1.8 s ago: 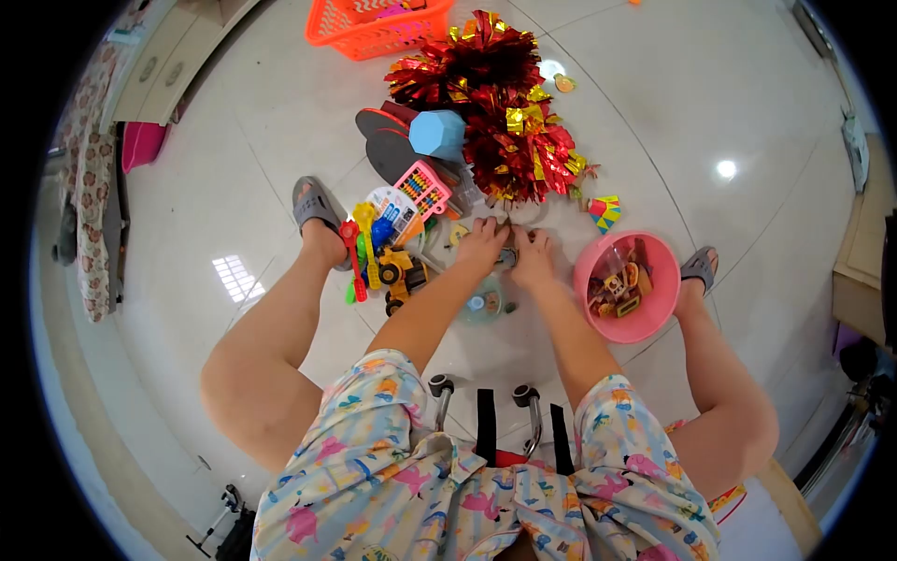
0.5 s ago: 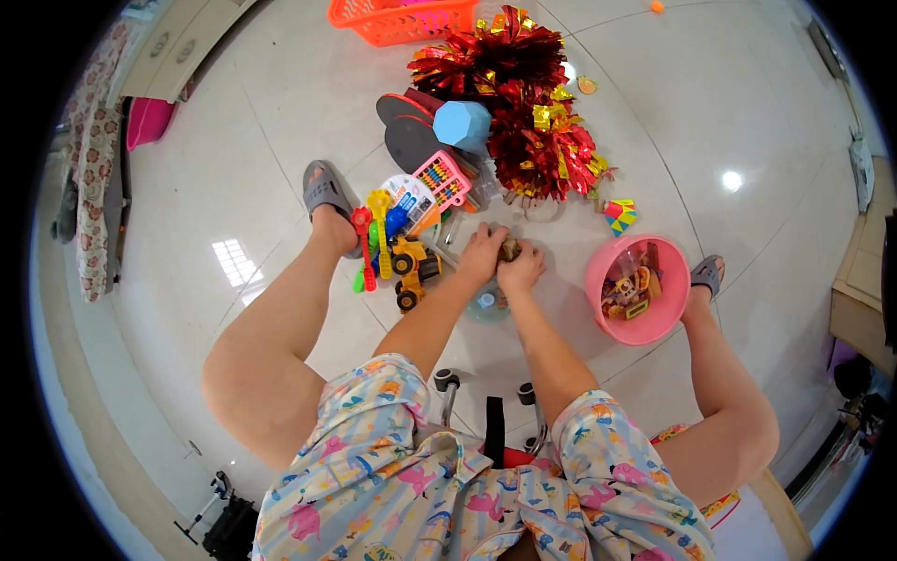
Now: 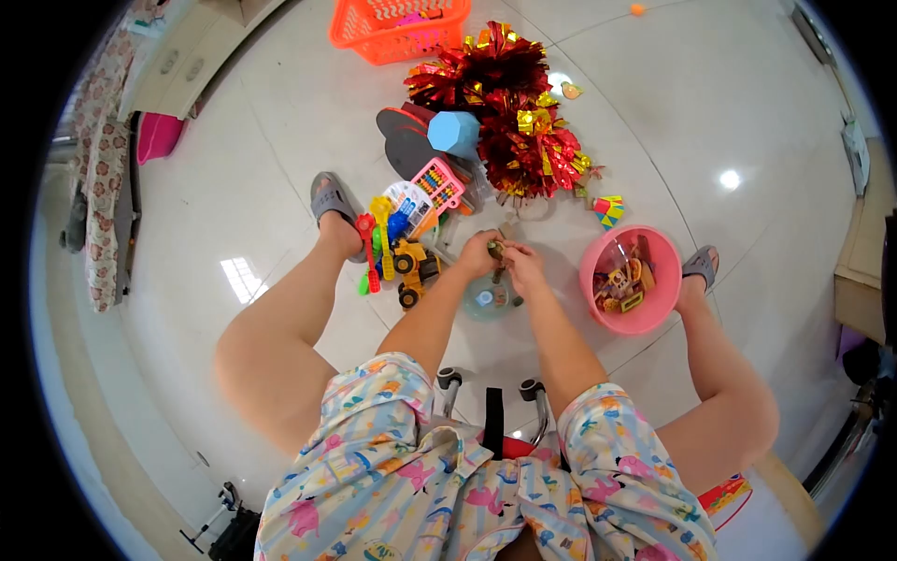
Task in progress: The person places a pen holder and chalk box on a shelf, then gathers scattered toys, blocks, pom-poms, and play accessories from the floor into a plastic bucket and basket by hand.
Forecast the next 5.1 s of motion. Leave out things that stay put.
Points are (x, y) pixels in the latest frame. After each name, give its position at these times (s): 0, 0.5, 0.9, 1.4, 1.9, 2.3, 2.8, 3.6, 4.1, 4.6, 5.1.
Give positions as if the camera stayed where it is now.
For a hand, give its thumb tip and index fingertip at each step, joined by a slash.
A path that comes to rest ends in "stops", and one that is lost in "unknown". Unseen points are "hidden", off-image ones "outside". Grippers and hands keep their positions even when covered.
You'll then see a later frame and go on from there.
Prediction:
pink plastic bucket: (631, 279) (631, 279) (631, 279) (631, 279) (631, 279) (631, 279) (631, 279) (630, 283) (573, 291) stops
clear dome toy with blue knob: (486, 296) (486, 296) (486, 296) (489, 309) (490, 313) (501, 319) (573, 283) (578, 274) stops
handful of small wooden blocks: (496, 250) (627, 272) (624, 290) hidden hidden hidden hidden hidden hidden hidden hidden
small tan wooden block: hidden (503, 241) (503, 241) (503, 241) (516, 258) (606, 270) hidden hidden hidden hidden hidden
left hand: (502, 264)/(500, 242) (634, 294)/(630, 248) (499, 281)/(498, 261) (480, 297)/(477, 287) (492, 309)/(474, 295) (503, 309)/(487, 300) (551, 262)/(551, 256) (514, 325)/(516, 315) (526, 257)/(519, 246) (545, 236)/(542, 221) (572, 199)/(568, 192)
right hand: (503, 250)/(504, 241) (652, 273)/(650, 263) (549, 286)/(551, 281) (512, 275)/(522, 268) (507, 272)/(510, 256) (596, 268)/(612, 263) (590, 274)/(593, 270) (589, 285)/(588, 293) (542, 280)/(537, 283) (593, 194)/(597, 153) (592, 194)/(586, 183)

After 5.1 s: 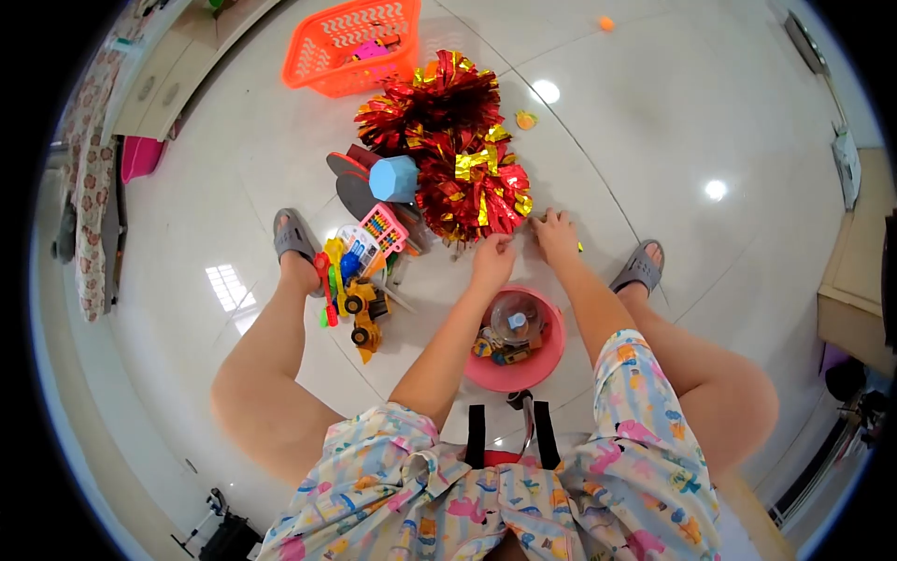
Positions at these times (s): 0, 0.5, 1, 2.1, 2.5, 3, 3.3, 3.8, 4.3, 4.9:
red and gold pom-poms: (451, 147) (451, 147) (451, 147) (451, 147) (451, 147) (451, 147) (451, 147) (451, 147) (443, 128) (455, 133)
multicolored pyramid puzzle: (577, 247) (577, 247) (574, 257) (537, 245) (539, 245) (542, 237) (541, 224) (522, 228) (503, 232) (523, 281)
left hand: (511, 245)/(509, 237) (500, 256)/(500, 250) (480, 301)/(480, 304) (481, 288)/(489, 290) (471, 289)/(484, 291) (474, 288)/(482, 289) (473, 275)/(489, 272) (464, 285)/(461, 275) (471, 187)/(467, 159) (434, 239)/(432, 234)
right hand: (539, 234)/(534, 223) (548, 242)/(545, 220) (574, 268)/(582, 245) (533, 236)/(542, 225) (553, 257)/(560, 239) (536, 248)/(537, 239) (561, 225)/(562, 217) (535, 245)/(536, 228) (513, 239)/(507, 218) (525, 273)/(527, 260)

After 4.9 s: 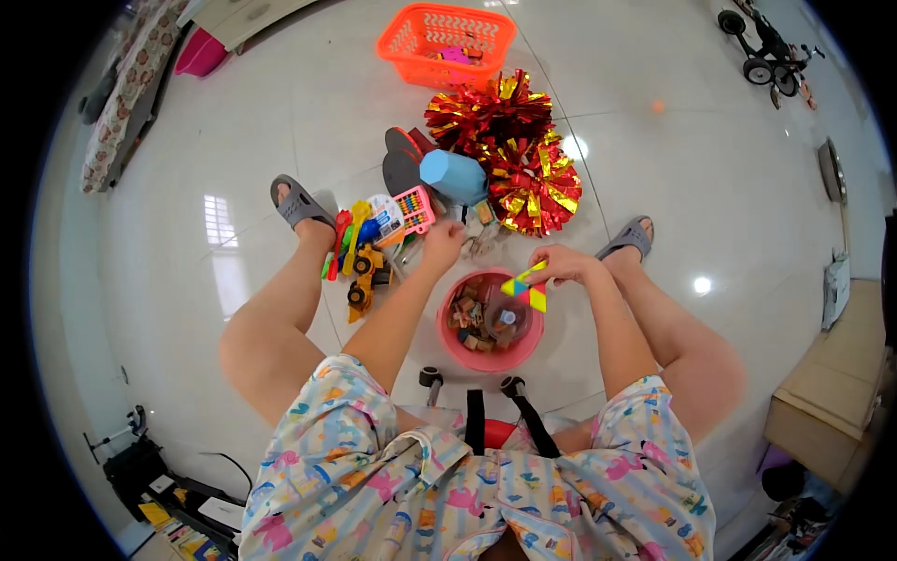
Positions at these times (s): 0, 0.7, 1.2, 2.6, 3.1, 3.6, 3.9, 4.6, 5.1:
pink plastic bucket: (491, 320) (491, 320) (491, 320) (491, 320) (491, 320) (494, 319) (512, 286) stops
red and gold pom-poms: (510, 151) (519, 132) stops
multicolored pyramid puzzle: (527, 288) (491, 323) stops
light blue plastic cup: (453, 175) (453, 175) (453, 175) (445, 202) (509, 201) (560, 216) stops
bunch of colorful plastic scoops: (349, 237) (349, 237) (349, 237) (349, 237) (349, 237) (349, 237) (350, 231) (343, 233) (446, 224)
left hand: (460, 232)/(459, 227) (489, 217)/(488, 197) (494, 242)/(489, 235) (452, 224)/(418, 194) (500, 222)/(478, 197) (394, 248)/(376, 230) (352, 248)/(335, 244) (351, 250)/(333, 243) (456, 242)/(441, 229)
right hand: (531, 282)/(534, 273) (555, 198)/(560, 183) (518, 246)/(523, 247) (506, 190)/(500, 176) (533, 215)/(536, 218) (521, 286)/(520, 276) (532, 251)/(529, 240) (404, 281)/(404, 272) (486, 227)/(471, 229)

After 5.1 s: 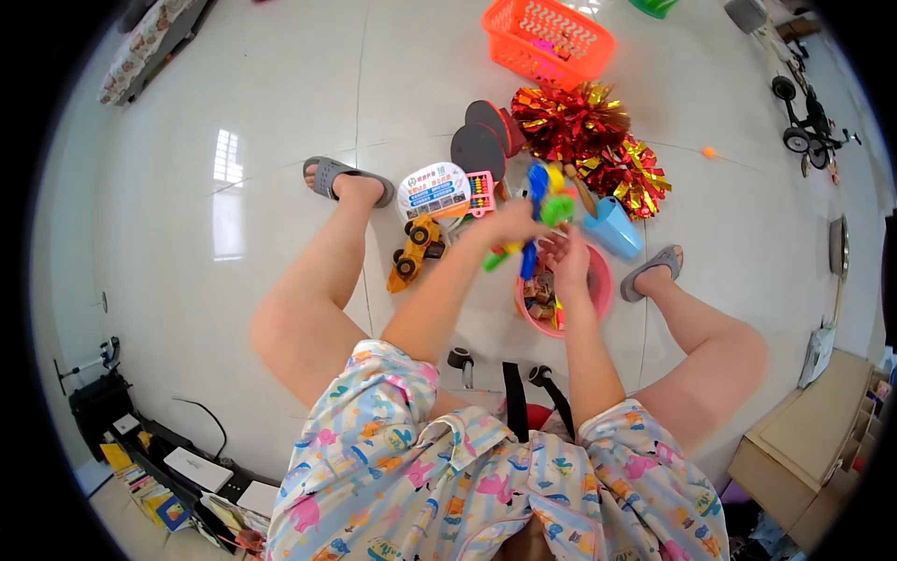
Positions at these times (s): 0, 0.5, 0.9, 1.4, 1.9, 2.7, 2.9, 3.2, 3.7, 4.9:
bunch of colorful plastic scoops: (535, 213) (563, 294) (566, 285) stops
yellow toy loader truck: (415, 251) (415, 251) (414, 247) (419, 229) (414, 222) stops
pink toy abacus: (479, 192) (479, 192) (479, 192) (458, 159) (417, 130) stops
white printed hand fan: (435, 194) (435, 194) (435, 194) (426, 182) (424, 173) (429, 167) stops
small green toy piece: hidden hidden hidden (458, 212) (458, 212) (458, 227) (464, 241) (468, 258) (550, 269) hidden
left hand: (548, 234)/(527, 216) (566, 301)/(559, 276) (436, 238)/(415, 222) (419, 222)/(403, 220) (423, 196)/(416, 182) (454, 241)/(449, 224) (459, 249)/(458, 238) (462, 245)/(460, 241) (520, 221)/(510, 212) (547, 213)/(505, 205)
right hand: (575, 226)/(556, 224) (591, 272)/(600, 265) (507, 250)/(506, 246) (458, 183)/(461, 174) (446, 180)/(445, 182) (468, 230)/(460, 221) (478, 244)/(473, 238) (480, 268)/(481, 259) (545, 281)/(544, 261) (587, 238)/(589, 232)

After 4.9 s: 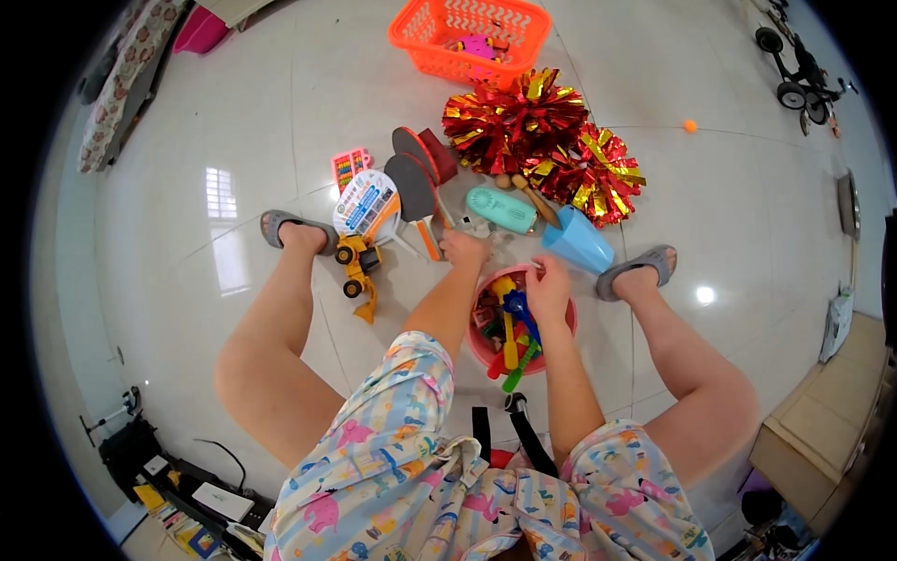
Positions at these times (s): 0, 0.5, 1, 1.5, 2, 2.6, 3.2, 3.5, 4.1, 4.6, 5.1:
pink plastic bucket: (520, 320) (526, 321) (575, 256) (589, 227) stops
red and gold pom-poms: (544, 144) (544, 144) (544, 144) (544, 144) (544, 144) (544, 144) (544, 144) (544, 144) (557, 135) (562, 132) (596, 137)
gray plush animal: (479, 231) (478, 234) (469, 238) (469, 240) (496, 196) (497, 50) stops
left hand: (494, 237)/(449, 235) (501, 238)/(458, 238) (493, 236)/(451, 242) (489, 226)/(472, 237) (504, 157)/(482, 173) (398, 203)/(383, 217) (472, 155)/(456, 153) (473, 142)/(456, 137) (493, 89)/(482, 79) (489, 73)/(478, 49) (505, 72)/(502, 52)
right hand: (532, 268)/(536, 259) (534, 269)/(530, 259) (598, 202)/(595, 194) (498, 216)/(496, 208) (517, 150)/(502, 168) (522, 142)/(520, 147) (538, 147)/(538, 128) (515, 84)/(514, 49) (540, 116)/(528, 98) (546, 106)/(543, 98) (601, 122)/(604, 106)

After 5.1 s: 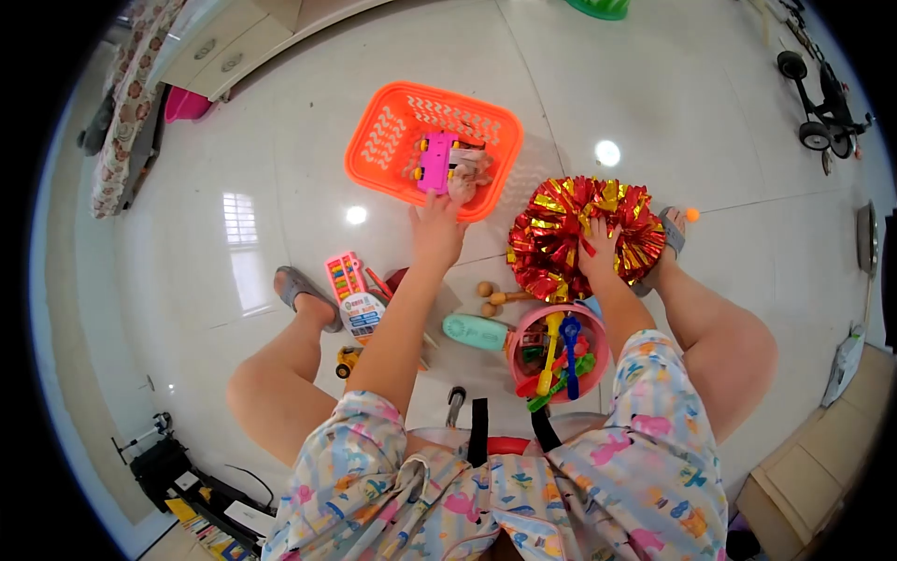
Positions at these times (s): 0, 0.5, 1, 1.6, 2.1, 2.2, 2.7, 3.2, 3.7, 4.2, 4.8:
orange plastic basket: (435, 150) (440, 219) stops
red and gold pom-poms: (583, 236) (590, 237) (589, 235) (590, 235) (566, 142) (494, 152) (456, 215) (463, 229) stops
gray plush animal: (467, 171) (467, 171) (476, 216) (479, 222) (392, 174) (344, 169) (317, 178) (434, 195) (455, 217) stops
blue and pink toy car: (436, 161) (436, 161) (446, 201) (453, 210) (363, 200) (322, 203) (299, 214) (395, 217) (415, 214) stops
wooden ball massager: (499, 297) (499, 297) (499, 297) (499, 297) (499, 297) (499, 297) (499, 297) (499, 297) (499, 297) (504, 294) (408, 231)
left hand: (463, 226)/(459, 199) (476, 237)/(438, 212) (477, 223)/(450, 198) (468, 230)/(457, 220) (374, 200)/(364, 205) (325, 199)/(320, 205) (291, 212)/(289, 222) (397, 222)/(386, 222) (421, 263)/(417, 252) (351, 262)/(342, 251) (372, 276)/(356, 266)
right hand: (580, 241)/(586, 221) (580, 240)/(585, 224) (585, 235)/(583, 220) (584, 237)/(585, 220) (565, 178)/(571, 161) (508, 188)/(511, 167) (445, 223)/(446, 207) (474, 212)/(463, 201) (531, 242)/(533, 236) (497, 292)/(499, 285) (431, 230)/(435, 199)

